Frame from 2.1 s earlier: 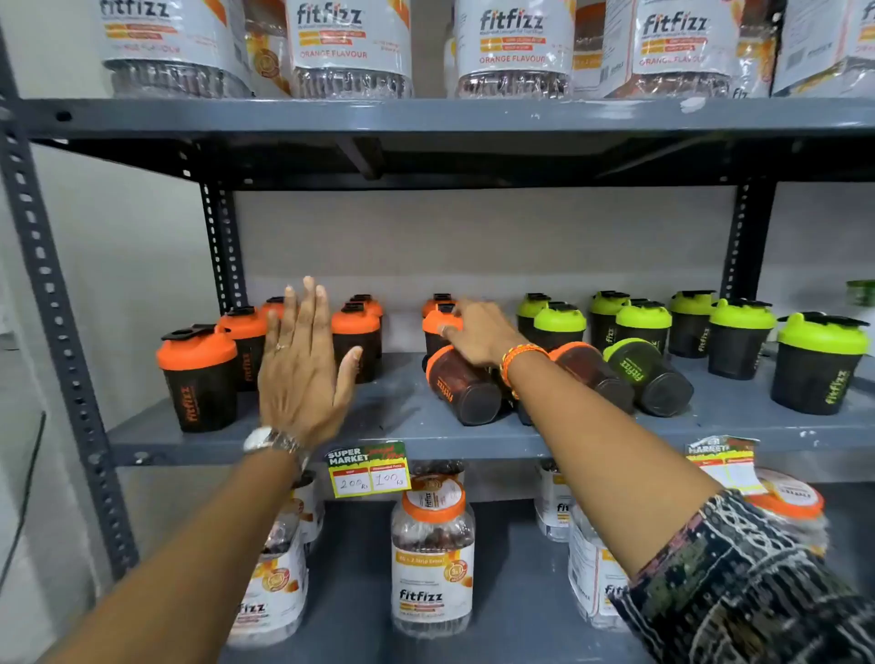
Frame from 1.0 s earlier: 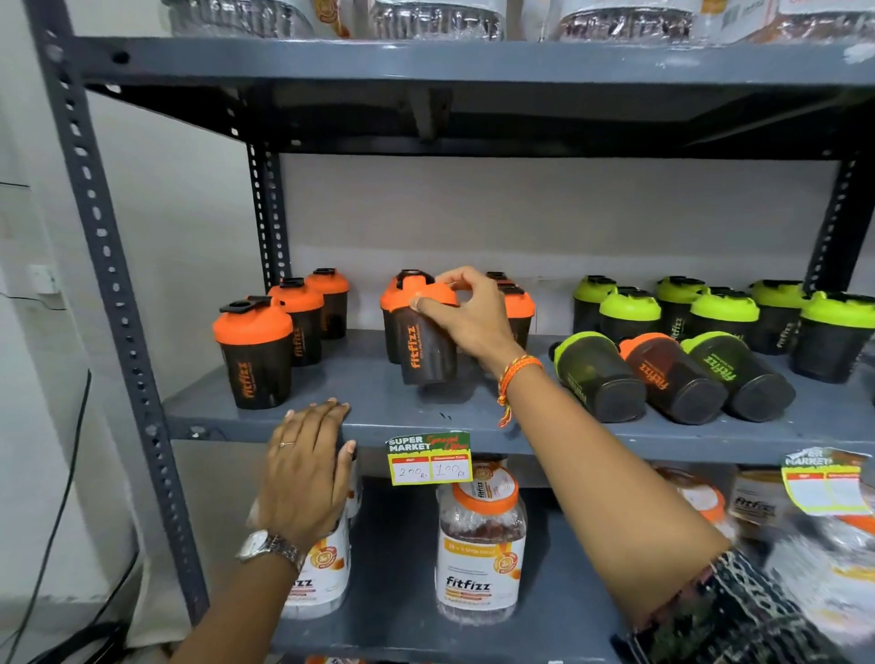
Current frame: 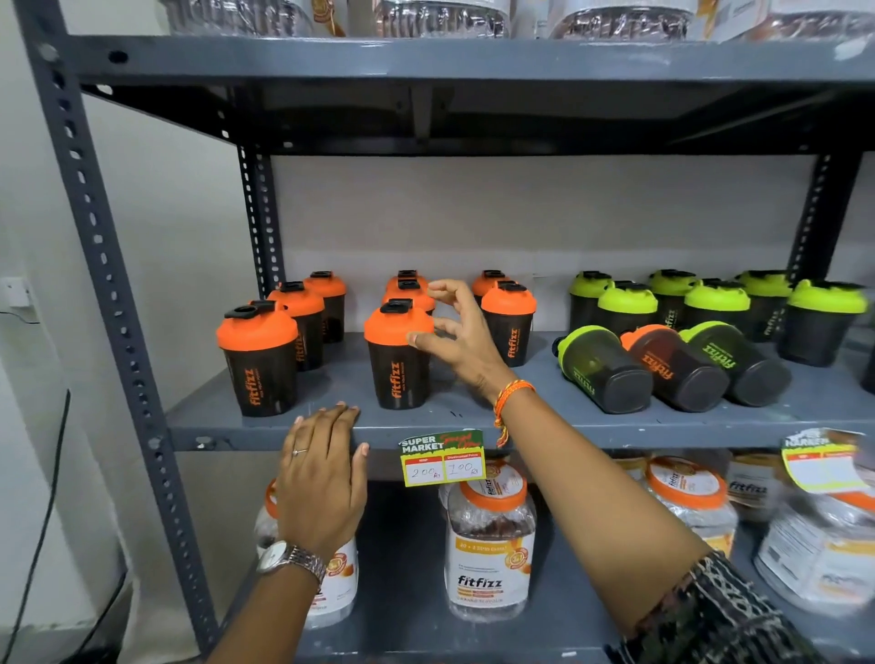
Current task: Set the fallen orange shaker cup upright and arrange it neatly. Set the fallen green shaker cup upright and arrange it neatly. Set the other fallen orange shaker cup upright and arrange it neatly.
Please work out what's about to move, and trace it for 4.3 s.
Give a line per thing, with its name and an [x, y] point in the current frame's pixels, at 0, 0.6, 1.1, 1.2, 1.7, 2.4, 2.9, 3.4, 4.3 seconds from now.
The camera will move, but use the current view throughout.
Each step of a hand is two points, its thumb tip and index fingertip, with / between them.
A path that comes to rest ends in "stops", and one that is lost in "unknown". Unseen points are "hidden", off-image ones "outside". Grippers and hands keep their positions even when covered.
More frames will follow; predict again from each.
green-lidded black shaker cup: [603, 368] [603, 368] [602, 374] [603, 371] [676, 298] [840, 331] [832, 345] [824, 342] [824, 342]
orange-lidded black shaker cup: [675, 367] [675, 367] [675, 367] [675, 367] [675, 367] [675, 367] [675, 367] [675, 367] [643, 373]
left hand: [358, 446]/[350, 416] [540, 432]/[524, 401] [571, 444]/[551, 412] [572, 444]/[552, 410] [606, 446]/[573, 412] [627, 446]/[596, 413] [622, 446]/[591, 412] [621, 448]/[590, 414] [554, 445]/[525, 413]
right hand: [408, 338]/[428, 292] [570, 323]/[597, 309] [550, 350]/[578, 331] [550, 342]/[578, 331] [658, 261]/[655, 254] [822, 302]/[841, 282] [817, 322]/[831, 300] [830, 298]/[857, 261] [614, 348]/[623, 340]

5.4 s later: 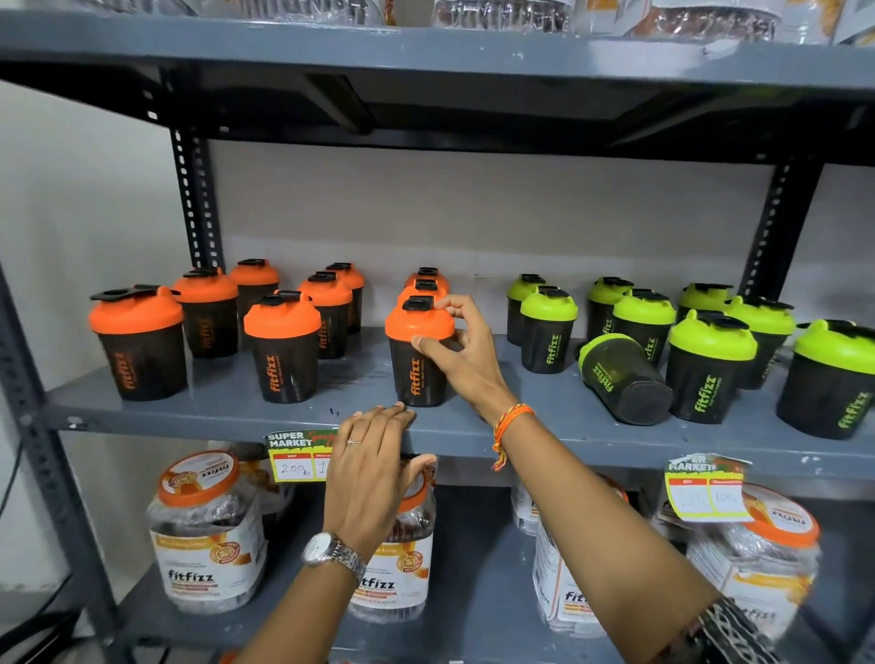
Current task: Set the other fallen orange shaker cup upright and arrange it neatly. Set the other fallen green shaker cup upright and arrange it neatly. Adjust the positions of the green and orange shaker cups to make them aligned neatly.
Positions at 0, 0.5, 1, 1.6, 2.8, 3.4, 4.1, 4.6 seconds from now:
green-lidded black shaker cup: [708, 367] [708, 367] [708, 367] [708, 367] [708, 367] [682, 365] [706, 371] [706, 369]
green-lidded black shaker cup: [625, 379] [625, 379] [625, 379] [601, 380] [593, 360] [560, 356] [593, 365] [593, 363]
left hand: [431, 451]/[405, 419] [432, 450]/[406, 418] [479, 457]/[452, 424] [489, 463]/[468, 423] [513, 446]/[484, 427] [538, 408]/[541, 351] [583, 418]/[570, 370] [584, 416]/[574, 367]
right hand: [413, 339]/[434, 306] [447, 330]/[474, 292] [596, 331]/[630, 315] [580, 349]/[597, 334] [589, 364]/[626, 311] [661, 400]/[705, 349] [712, 386]/[701, 358] [713, 384]/[700, 355]

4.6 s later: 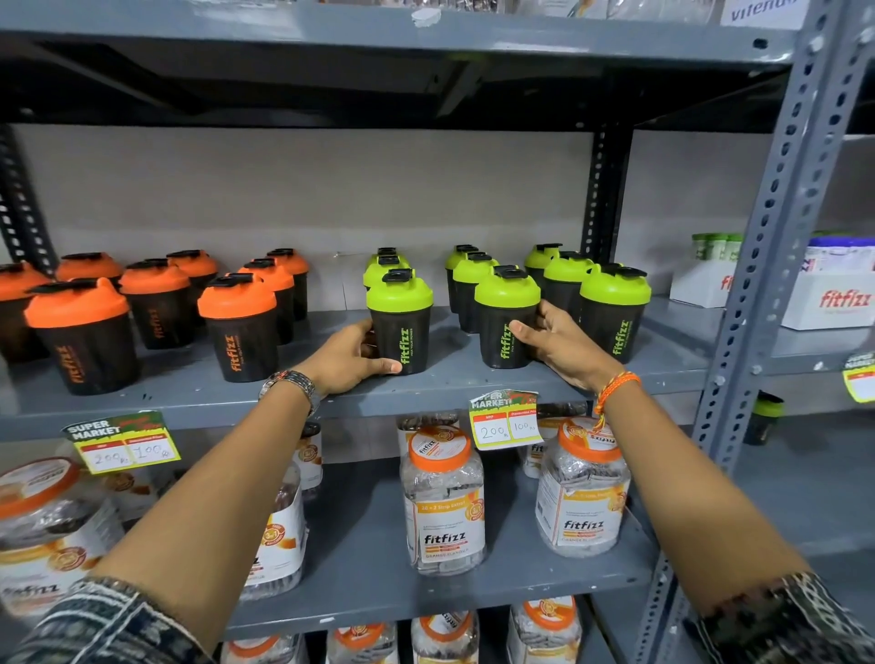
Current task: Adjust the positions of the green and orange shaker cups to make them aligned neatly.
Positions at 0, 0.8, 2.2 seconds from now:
green-lidded black shaker cup: [399, 322] [376, 322] [376, 322]
left hand: [400, 371]/[397, 329] [166, 336]/[135, 297] [89, 394]/[93, 336]
right hand: [510, 330]/[507, 306] [328, 325]/[374, 264] [240, 389]/[269, 344]

